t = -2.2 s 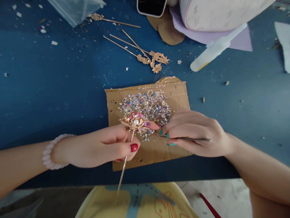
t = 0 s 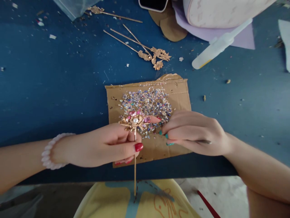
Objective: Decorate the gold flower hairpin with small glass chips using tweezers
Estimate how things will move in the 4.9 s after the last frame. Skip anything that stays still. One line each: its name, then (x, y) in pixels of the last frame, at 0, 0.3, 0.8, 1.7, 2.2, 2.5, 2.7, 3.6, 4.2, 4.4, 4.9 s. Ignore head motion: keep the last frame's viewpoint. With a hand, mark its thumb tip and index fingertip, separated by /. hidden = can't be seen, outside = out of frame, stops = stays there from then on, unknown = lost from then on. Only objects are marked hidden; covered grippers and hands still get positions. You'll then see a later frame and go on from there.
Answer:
gold flower hairpin with pearl and pink chips: (135, 123) (135, 123) (135, 124) (138, 128) stops
metal tweezers: (187, 140) (186, 140) (187, 142) (204, 141) (199, 143) (200, 143) (200, 144) (202, 144) stops
left hand: (147, 151)/(126, 162) (147, 152)/(127, 163) (148, 156)/(129, 161) (137, 152)/(124, 163) (136, 153)/(121, 160) (138, 153)/(122, 159) (137, 152)/(122, 159) (139, 153)/(122, 158) stops
right hand: (169, 141)/(169, 143) (168, 141)/(168, 142) (170, 142)/(169, 144) (174, 144)/(177, 145) (168, 144)/(171, 143) (169, 140)/(172, 144) (171, 140)/(171, 145) (171, 139)/(171, 145) (172, 137)/(171, 147) (171, 141)/(171, 145) (172, 138)/(170, 146)

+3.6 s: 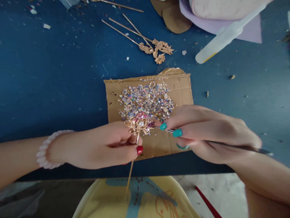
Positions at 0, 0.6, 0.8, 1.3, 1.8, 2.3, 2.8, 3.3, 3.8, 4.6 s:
metal tweezers: (209, 142) (209, 142) (211, 142) (211, 142) (214, 146) (213, 146) (213, 146) (214, 147) (212, 147) (211, 144)
right hand: (174, 137)/(175, 143) (176, 134)/(175, 145) (175, 138)/(174, 143) (176, 135)/(174, 144) (172, 140)/(175, 144) (173, 141)/(177, 147) (173, 142)/(176, 149) (174, 146)/(177, 147) (174, 142)/(177, 147) (172, 144)/(175, 143)

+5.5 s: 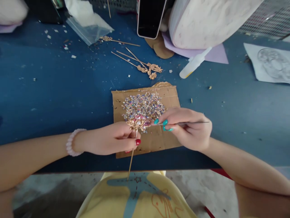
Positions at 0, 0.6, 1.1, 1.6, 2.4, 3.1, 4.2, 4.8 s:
gold flower hairpin with pearl and pink chips: (138, 124) (139, 126) (138, 125) (131, 133) (131, 138) (131, 138) (133, 135) (134, 138)
metal tweezers: (180, 123) (176, 107) (172, 118) (171, 131) (170, 130) (169, 131) (181, 135) (172, 150)
left hand: (138, 144)/(125, 151) (138, 145)/(129, 148) (133, 147)/(134, 149) (135, 151)/(116, 149) (132, 152)/(114, 157) (133, 151)/(114, 155) (136, 146)/(114, 151) (133, 148)/(113, 152)
right hand: (163, 128)/(166, 128) (162, 108)/(164, 107) (159, 122)/(160, 121) (160, 139)/(161, 134) (159, 136)/(161, 134) (158, 138)/(160, 135) (163, 141)/(164, 141) (155, 151)/(156, 150)

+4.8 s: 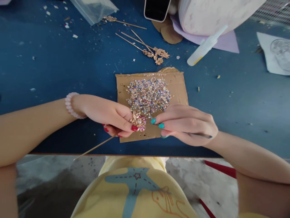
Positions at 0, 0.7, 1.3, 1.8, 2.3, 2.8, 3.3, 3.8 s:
gold flower hairpin with pearl and pink chips: (138, 122) (130, 127) (132, 126) (131, 127) (132, 126) (132, 125) (132, 124) (132, 121)
metal tweezers: (180, 131) (178, 131) (171, 131) (171, 129) (175, 121) (177, 108) (177, 105) (175, 108)
left hand: (137, 133)/(116, 135) (124, 136)/(105, 140) (125, 136)/(108, 139) (124, 137)/(105, 139) (126, 136)/(109, 140) (128, 135)/(114, 146) (129, 134)/(113, 141) (133, 133)/(119, 141)
right hand: (161, 134)/(162, 132) (160, 132)/(162, 132) (157, 134)/(158, 134) (156, 132)/(157, 131) (159, 125)/(160, 124) (163, 109)/(164, 112) (163, 106)/(163, 109) (160, 110)/(159, 110)

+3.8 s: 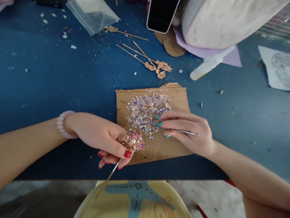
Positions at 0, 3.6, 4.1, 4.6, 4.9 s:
metal tweezers: (178, 130) (179, 127) (185, 130) stops
right hand: (162, 131)/(161, 130) (162, 127)/(162, 126) (167, 128)/(166, 129) (165, 126)/(165, 128) (167, 127)/(165, 130)

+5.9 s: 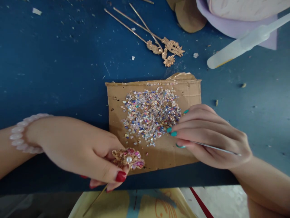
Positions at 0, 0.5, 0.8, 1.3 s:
metal tweezers: (203, 144) (205, 139) (204, 137) (210, 133)
right hand: (179, 138)/(176, 140) (180, 131)/(178, 135) (180, 129)/(180, 133) (182, 125)/(181, 130)

